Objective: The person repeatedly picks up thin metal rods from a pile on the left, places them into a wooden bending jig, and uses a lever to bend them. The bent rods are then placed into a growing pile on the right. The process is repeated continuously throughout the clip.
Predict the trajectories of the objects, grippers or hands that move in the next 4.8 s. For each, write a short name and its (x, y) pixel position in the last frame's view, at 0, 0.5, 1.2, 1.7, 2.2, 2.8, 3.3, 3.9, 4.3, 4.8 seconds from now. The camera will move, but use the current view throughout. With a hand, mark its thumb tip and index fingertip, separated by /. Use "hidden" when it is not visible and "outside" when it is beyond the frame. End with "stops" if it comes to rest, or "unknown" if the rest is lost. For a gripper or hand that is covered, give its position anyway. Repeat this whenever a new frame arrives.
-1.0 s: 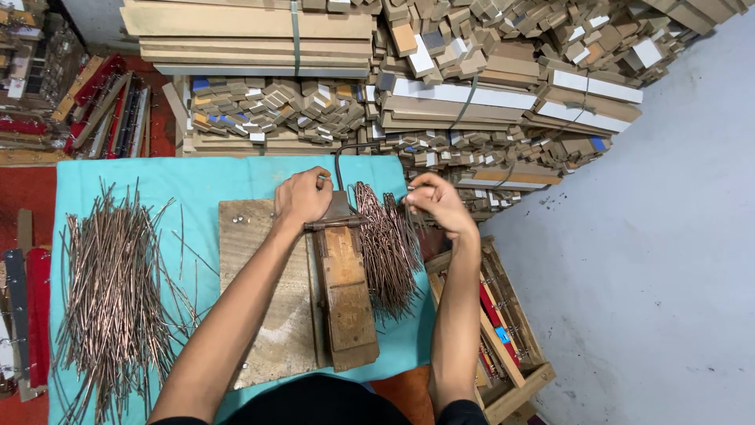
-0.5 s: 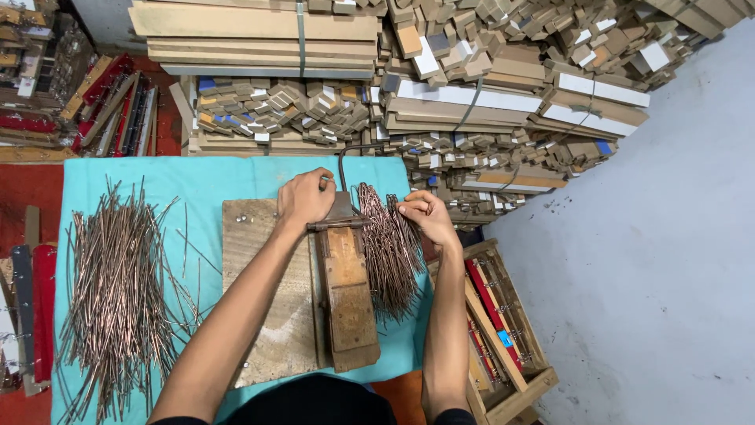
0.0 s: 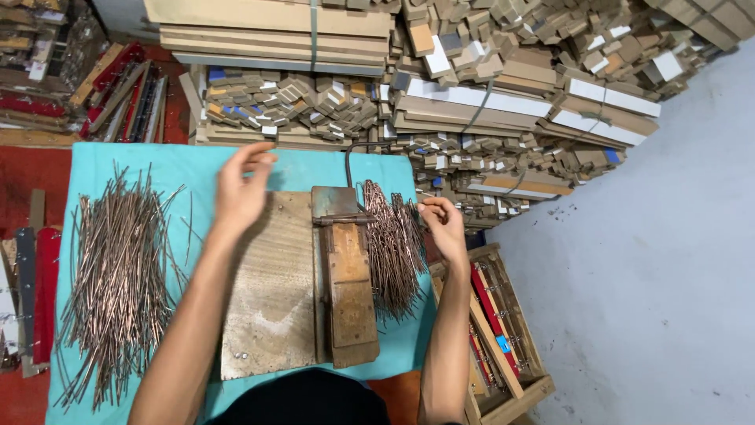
small bunch of straight copper rods: hidden hidden hidden (112, 234) (68, 185) (251, 193) (267, 194) (291, 199) (287, 166) (306, 149)
left hand: (266, 164)/(272, 148) (136, 220)/(93, 193) (137, 219)/(116, 190) (120, 242)/(117, 221) (67, 202)/(80, 165) (247, 186)/(246, 171) (272, 196)/(279, 171) (290, 205)/(300, 187) (293, 172)/(293, 140) (316, 163)/(312, 134)
right hand: (420, 207)/(425, 202) (353, 246)/(352, 238) (320, 249)/(321, 251) (322, 249)/(323, 251) (321, 250)/(321, 252) (323, 248)/(323, 250) (323, 246)/(325, 248) (325, 246)/(326, 247) (345, 240)/(343, 242) (369, 238)/(365, 242)

